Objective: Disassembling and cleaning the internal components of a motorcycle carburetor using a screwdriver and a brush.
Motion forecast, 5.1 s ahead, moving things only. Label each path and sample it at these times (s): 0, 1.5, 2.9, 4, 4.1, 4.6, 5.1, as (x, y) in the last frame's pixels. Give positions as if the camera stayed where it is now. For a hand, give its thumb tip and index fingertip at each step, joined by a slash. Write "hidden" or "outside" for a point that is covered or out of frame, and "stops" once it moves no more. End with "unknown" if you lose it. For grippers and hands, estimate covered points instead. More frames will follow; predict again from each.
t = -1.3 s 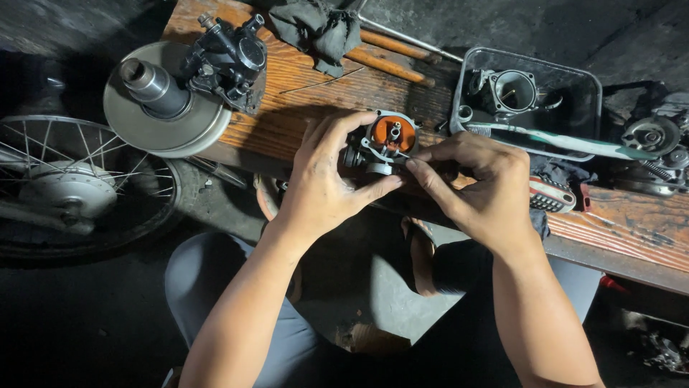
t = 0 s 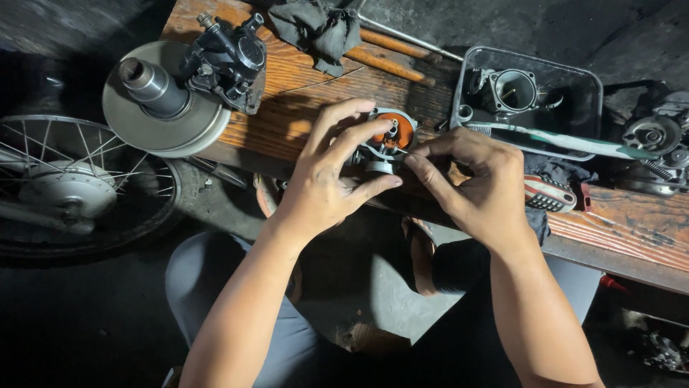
left hand: (400, 182)/(390, 123) (397, 181)/(398, 141) (395, 158)/(395, 143) (390, 153)/(372, 113) (392, 153)/(374, 117) (393, 160)/(385, 123) (386, 157)/(370, 113)
right hand: (417, 163)/(418, 156) (418, 153)/(423, 149) (416, 154)/(420, 145) (379, 194)/(419, 138) (380, 186)/(421, 141) (386, 184)/(417, 150) (382, 182)/(412, 142)

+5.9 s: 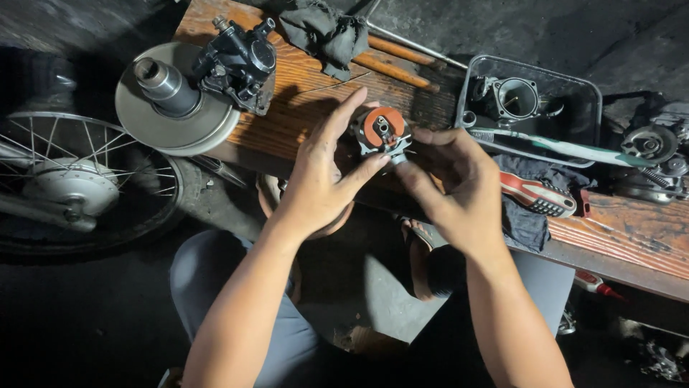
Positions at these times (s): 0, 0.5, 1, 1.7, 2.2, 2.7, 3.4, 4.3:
carburetor body with orange float: (382, 136) (386, 141) (386, 141) (386, 141) (383, 148) (386, 148) (382, 152) (382, 155)
thin metal float pin: (407, 138) (408, 149) (405, 152) (403, 155) (401, 162) (401, 162) (400, 163) hidden
left hand: (384, 163)/(364, 91) (388, 170)/(381, 91) (384, 172)/(386, 92) (391, 167)/(386, 94) (390, 167)/(383, 100) (398, 168)/(394, 118) (398, 169)/(392, 122) (394, 171)/(387, 128)
right hand: (404, 175)/(415, 141) (418, 149)/(419, 148) (416, 152)/(413, 151) (413, 162)/(415, 160) (409, 170)/(414, 163) (410, 159)/(410, 161) (403, 158)/(407, 157) (405, 168)/(413, 161)

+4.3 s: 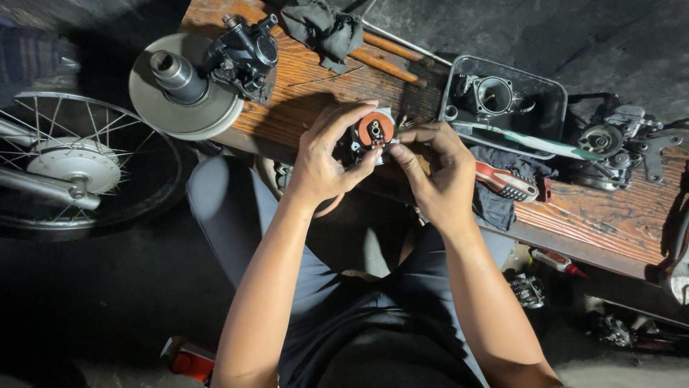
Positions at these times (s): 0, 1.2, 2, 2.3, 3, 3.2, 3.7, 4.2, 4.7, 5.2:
left hand: (383, 149)/(377, 109) (381, 146)/(369, 109) (381, 146)/(370, 110) (382, 147)/(370, 111) (384, 146)/(371, 110) (384, 149)/(371, 111) (377, 150)/(376, 115) (378, 155)/(380, 113) (379, 159)/(390, 121) (382, 158)/(396, 135)
right hand: (393, 146)/(400, 140) (370, 150)/(393, 140) (364, 158)/(392, 140) (366, 155)/(393, 138) (366, 158)/(394, 140) (368, 158)/(397, 139) (372, 155)/(395, 132) (379, 150)/(393, 132) (381, 149)/(395, 131) (388, 149)/(399, 128)

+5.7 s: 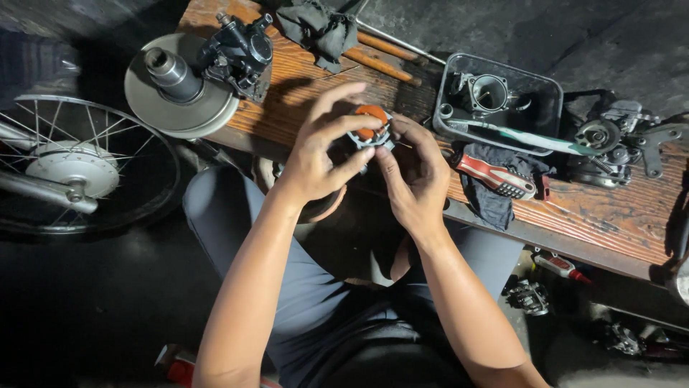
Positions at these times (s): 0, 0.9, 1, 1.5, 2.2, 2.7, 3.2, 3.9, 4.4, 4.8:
carburetor body with orange float: (370, 128) (365, 127) (365, 127) (365, 127) (362, 128) (360, 127) (361, 135) stops
left hand: (376, 153)/(381, 124) (359, 143)/(364, 136) (359, 143)/(363, 135) (357, 141)/(363, 134) (369, 138)/(360, 96) (365, 139)/(346, 92) (371, 151)/(349, 125) (357, 150)/(344, 128) (361, 151)/(345, 135) (378, 157)/(356, 133)
right hand: (380, 147)/(392, 123) (363, 152)/(384, 128) (364, 151)/(385, 127) (365, 152)/(386, 129) (361, 156)/(383, 135) (356, 159)/(379, 136) (355, 154)/(382, 110) (345, 157)/(379, 114) (345, 157)/(380, 114) (358, 153)/(377, 111)

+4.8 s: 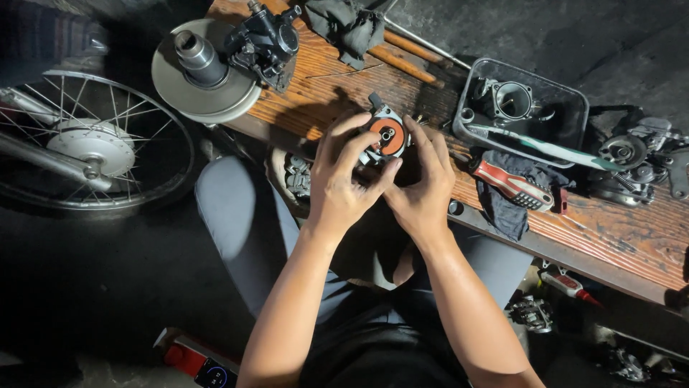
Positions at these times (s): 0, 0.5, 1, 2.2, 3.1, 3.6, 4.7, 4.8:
carburetor body with orange float: (383, 136) (382, 138) (383, 150) (385, 150) (392, 116) (382, 80) (418, 78) (418, 78)
metal carburetor float bowl: (512, 100) (512, 100) (512, 100) (512, 100) hidden hidden (538, 94) (538, 93)
green and white toothbrush: (546, 147) (546, 147) (546, 147) (546, 147) hidden hidden (588, 130) (592, 131)
left hand: (402, 161)/(381, 135) (401, 163)/(380, 150) (391, 183)/(372, 117) (394, 187)/(364, 122) (411, 146)/(384, 101) (388, 111)/(368, 57) (514, 110)/(519, 82) (511, 106)/(511, 92)
right hand: (380, 156)/(405, 114) (376, 158)/(405, 119) (373, 178)/(411, 141) (374, 177)/(415, 136) (380, 151)/(423, 105) (381, 122)/(406, 47) (592, 143)/(585, 130) (605, 147)/(597, 132)

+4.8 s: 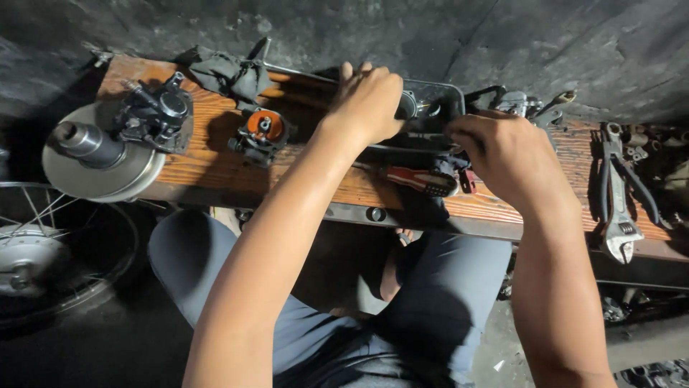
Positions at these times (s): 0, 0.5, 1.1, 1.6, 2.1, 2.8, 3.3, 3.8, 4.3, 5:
metal carburetor float bowl: (406, 105) (405, 92) (394, 94) (392, 98) (398, 105) (398, 101) (392, 98) stops
green and white toothbrush: (433, 136) (441, 142) (454, 136) (464, 123) (436, 127) (436, 139) (428, 132) stops
left hand: (394, 120)/(389, 108) (406, 116)/(405, 74) (400, 124)/(376, 76) (406, 125)/(380, 80) (405, 134)/(389, 82) (407, 133)/(389, 80) (402, 126)/(379, 68) (403, 126)/(379, 69) stops
right hand: (465, 139)/(455, 128) (460, 146)/(453, 135) (455, 144)/(454, 131) (475, 141)/(473, 129) (445, 144)/(443, 134) (448, 157)/(448, 145) (437, 149)/(437, 138) (442, 150)/(439, 138) (443, 149)/(444, 138) (442, 146)/(437, 138)

